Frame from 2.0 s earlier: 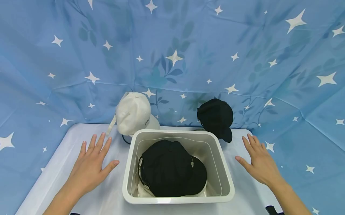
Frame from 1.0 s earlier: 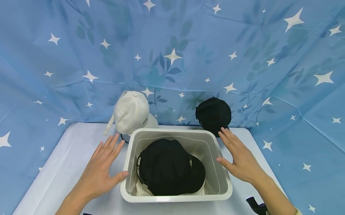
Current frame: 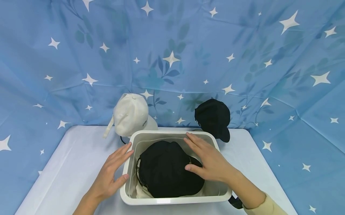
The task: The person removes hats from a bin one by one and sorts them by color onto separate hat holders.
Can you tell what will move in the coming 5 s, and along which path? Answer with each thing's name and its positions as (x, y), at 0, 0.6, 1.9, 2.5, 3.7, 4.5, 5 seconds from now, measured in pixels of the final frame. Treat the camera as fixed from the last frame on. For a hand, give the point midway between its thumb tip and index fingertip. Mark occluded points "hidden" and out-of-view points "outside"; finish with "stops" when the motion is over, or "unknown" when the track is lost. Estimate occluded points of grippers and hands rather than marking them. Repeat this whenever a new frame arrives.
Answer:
black baseball cap: (169, 169) (169, 169) (169, 169) (169, 170) (171, 169) (173, 165) (175, 161)
right hand: (188, 153) (179, 158) (177, 161) (179, 160) (187, 155) (190, 151) (194, 146)

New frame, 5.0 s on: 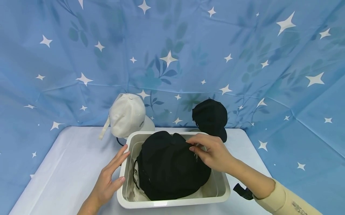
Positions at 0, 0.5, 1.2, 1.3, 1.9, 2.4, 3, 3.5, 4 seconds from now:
black baseball cap: (174, 163) (176, 159) (184, 146) (186, 144) (204, 126) (214, 117) (220, 111) (221, 111) (218, 113)
right hand: (192, 147) (195, 143) (203, 130) (207, 128) (224, 111) (235, 103) (243, 94) (241, 95) (237, 97)

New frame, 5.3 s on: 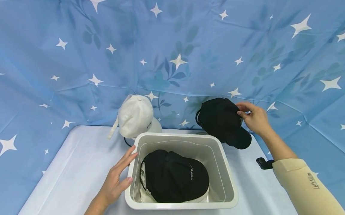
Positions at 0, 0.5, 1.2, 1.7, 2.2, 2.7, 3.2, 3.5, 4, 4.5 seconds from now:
right hand: (241, 108) (241, 111) (241, 112) (242, 110) (242, 110) (237, 111) (231, 117) (225, 120) (216, 128) (205, 137)

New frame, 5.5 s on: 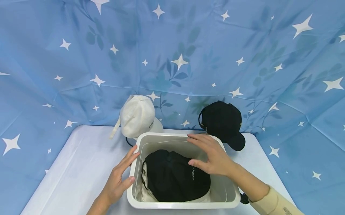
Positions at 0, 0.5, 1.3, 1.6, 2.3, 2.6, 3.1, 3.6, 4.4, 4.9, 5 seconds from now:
black baseball cap with silver buckle: (177, 176) (177, 176) (177, 176) (177, 176) (177, 176) (176, 176) (176, 175) (176, 174) (179, 171) (179, 169) (180, 168)
right hand: (191, 151) (183, 157) (181, 161) (180, 162) (180, 163) (180, 164) (183, 165) (186, 162) (192, 157) (195, 154) (196, 153)

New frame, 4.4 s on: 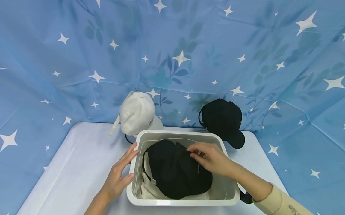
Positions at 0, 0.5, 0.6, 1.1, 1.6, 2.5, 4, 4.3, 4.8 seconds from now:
black baseball cap with silver buckle: (179, 169) (179, 167) (180, 166) (182, 163) (185, 159) (195, 148) (229, 119) (233, 116) (238, 112)
right hand: (193, 155) (195, 152) (196, 151) (200, 148) (203, 142) (216, 131) (255, 101) (259, 98) (263, 95)

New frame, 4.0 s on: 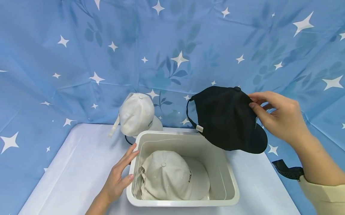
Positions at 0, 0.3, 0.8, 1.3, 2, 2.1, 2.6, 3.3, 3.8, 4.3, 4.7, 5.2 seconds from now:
black baseball cap with silver buckle: (227, 119) (231, 116) (237, 112) (236, 114) (232, 116) (231, 117) (227, 119) (224, 120) stops
right hand: (253, 101) (257, 98) (261, 95) (260, 97) (252, 101) (251, 101) (247, 104) (246, 107) (246, 109) stops

